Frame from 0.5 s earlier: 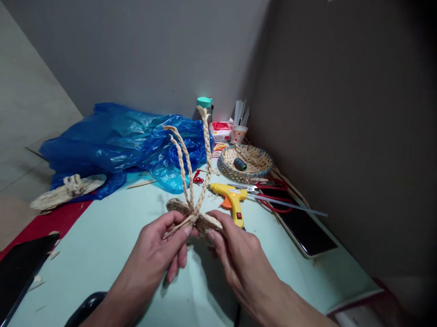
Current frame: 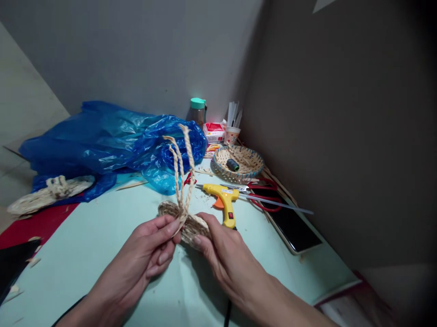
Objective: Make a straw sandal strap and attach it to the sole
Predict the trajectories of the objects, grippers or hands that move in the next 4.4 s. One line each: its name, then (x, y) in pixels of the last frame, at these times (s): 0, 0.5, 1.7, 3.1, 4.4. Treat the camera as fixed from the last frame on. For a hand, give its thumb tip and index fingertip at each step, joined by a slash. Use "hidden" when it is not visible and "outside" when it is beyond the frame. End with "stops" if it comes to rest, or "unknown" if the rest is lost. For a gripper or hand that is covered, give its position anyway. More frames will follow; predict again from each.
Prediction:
woven straw sandal sole with braided straps: (186, 224) (176, 216) (173, 215) (178, 219) (179, 217)
red-handled scissors: (253, 193) (253, 193) (253, 193) (253, 193) (260, 175)
short bunch of straw ends: (176, 227) (166, 214) (164, 214) (168, 216) (169, 216)
left hand: (186, 221)/(179, 236) (177, 214)/(168, 220) (175, 211)/(167, 216) (180, 214)/(174, 216) (179, 213)/(175, 214)
right hand: (198, 237)/(191, 224) (290, 202)/(298, 225) (276, 175)/(282, 191) (272, 180)/(269, 185) (270, 178)/(265, 178)

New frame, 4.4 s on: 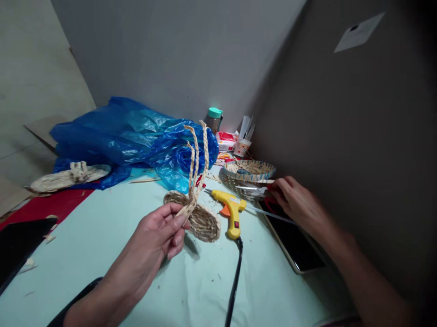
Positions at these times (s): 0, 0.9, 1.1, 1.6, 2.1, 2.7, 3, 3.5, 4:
woven straw sandal sole with braided straps: (193, 217) (188, 215) (188, 217) (192, 222) (185, 206) (184, 207) (184, 205) (188, 212) (180, 220)
red-handled scissors: (268, 189) (289, 211) (255, 248) (245, 252) (248, 248) (243, 255) (242, 253) (237, 250) (237, 235)
short bunch of straw ends: (184, 214) (181, 212) (180, 211) (189, 218) (191, 220) (192, 223) (191, 222) (191, 226) (179, 214)
left hand: (194, 212)/(189, 214) (190, 210)/(186, 214) (186, 209)/(179, 209) (189, 215)/(185, 219) (189, 219)/(185, 222) (191, 221)/(187, 227) (193, 219)/(185, 225) (197, 218)/(188, 229) (190, 210)/(181, 215)
right hand: (277, 193)/(272, 192) (275, 219)/(263, 207) (240, 259)/(239, 248) (226, 261)/(232, 272) (233, 255)/(225, 269) (222, 262)/(225, 268) (222, 258)/(225, 268) (217, 258)/(233, 265) (218, 246)/(241, 250)

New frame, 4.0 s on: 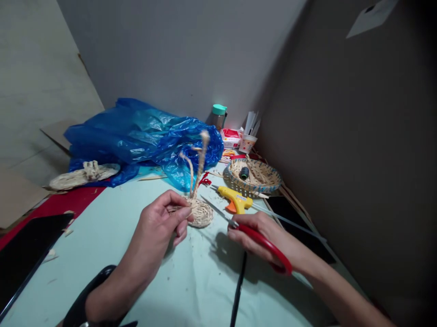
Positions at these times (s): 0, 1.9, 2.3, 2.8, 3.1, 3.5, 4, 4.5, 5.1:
woven straw sandal sole with braided straps: (192, 212) (192, 212) (192, 212) (192, 212) (192, 212) (192, 212) (193, 223) (216, 233) (220, 235)
red-handled scissors: (244, 230) (250, 259) (257, 259) (281, 251) (275, 246) (274, 246) (281, 252) (293, 246) (293, 246)
short bunch of straw ends: (186, 209) (150, 284) (150, 284) (156, 312) hidden hidden hidden hidden hidden
left hand: (196, 205)/(188, 209) (221, 300)/(214, 285) (206, 285)/(211, 285) (148, 324)/(163, 288) unknown
right hand: (225, 240)/(247, 245) (235, 243)/(223, 245) (273, 270)/(234, 264) (280, 258)/(275, 240) (277, 251)/(273, 232) (275, 250)/(277, 247) (277, 238)/(259, 225) (219, 212)/(217, 218) (221, 215)/(217, 226)

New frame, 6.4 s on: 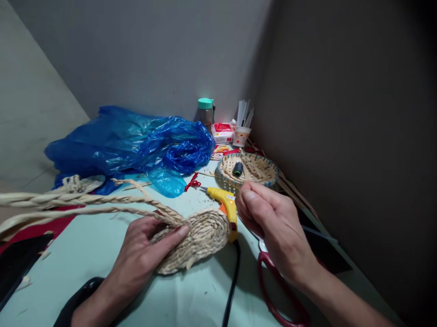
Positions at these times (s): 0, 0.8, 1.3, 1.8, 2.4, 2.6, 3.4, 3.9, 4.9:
woven straw sandal sole with braided straps: (190, 242) (187, 228) (184, 227) (183, 228) (182, 234) (178, 237) (173, 236) stops
left hand: (187, 226)/(184, 234) (178, 232)/(191, 225) (182, 254)/(193, 242) (172, 247)/(189, 221) (177, 225)/(186, 233) (179, 219)/(181, 232) (170, 209)/(175, 216) (196, 238)/(194, 240) (197, 233)/(190, 245)
right hand: (242, 187)/(254, 220) (239, 211)/(240, 236) (239, 220)/(265, 246) (228, 216)/(247, 249) (212, 217)/(204, 239) (206, 219)/(196, 232) (210, 223)/(220, 245) (204, 238)/(213, 256) (202, 249)/(206, 258)

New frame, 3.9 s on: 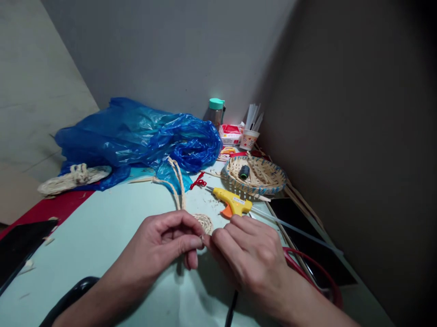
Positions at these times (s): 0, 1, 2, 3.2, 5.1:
woven straw sandal sole with braided straps: (183, 227) (183, 227) (183, 227) (183, 227) (177, 235)
left hand: (205, 237)/(203, 239) (205, 232)/(198, 244) (202, 235)/(198, 255) (195, 247)/(208, 252) (118, 301)/(130, 283)
right hand: (214, 237)/(220, 256) (212, 248)/(214, 258) (218, 238)/(219, 252) (211, 238)/(219, 252) (166, 191)/(172, 190)

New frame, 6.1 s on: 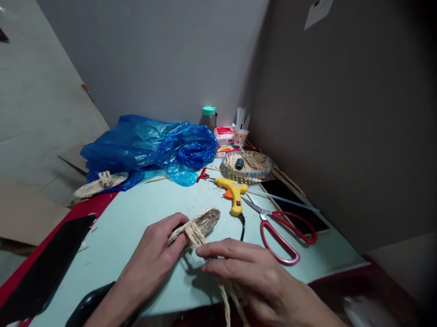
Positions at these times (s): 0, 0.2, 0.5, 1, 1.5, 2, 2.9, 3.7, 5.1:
woven straw sandal sole with braided straps: (193, 230) (190, 238) (188, 249) (183, 261) (187, 269) (184, 271) (176, 264) (177, 262) (167, 265)
left hand: (188, 228)/(194, 234) (188, 238)/(191, 240) (179, 252)/(189, 244) (174, 256)/(186, 246) (187, 257)/(191, 251) (186, 259)/(183, 241) (172, 249)/(194, 227) (170, 244)/(179, 220) (175, 246)/(165, 232)
right hand: (228, 276)/(199, 273) (218, 287)/(203, 286) (208, 295)/(195, 284) (201, 300)/outside (203, 290)/(187, 317) (208, 271)/(186, 272) (188, 239)/(181, 232) (206, 256)/(196, 253) (180, 251)/(167, 252)

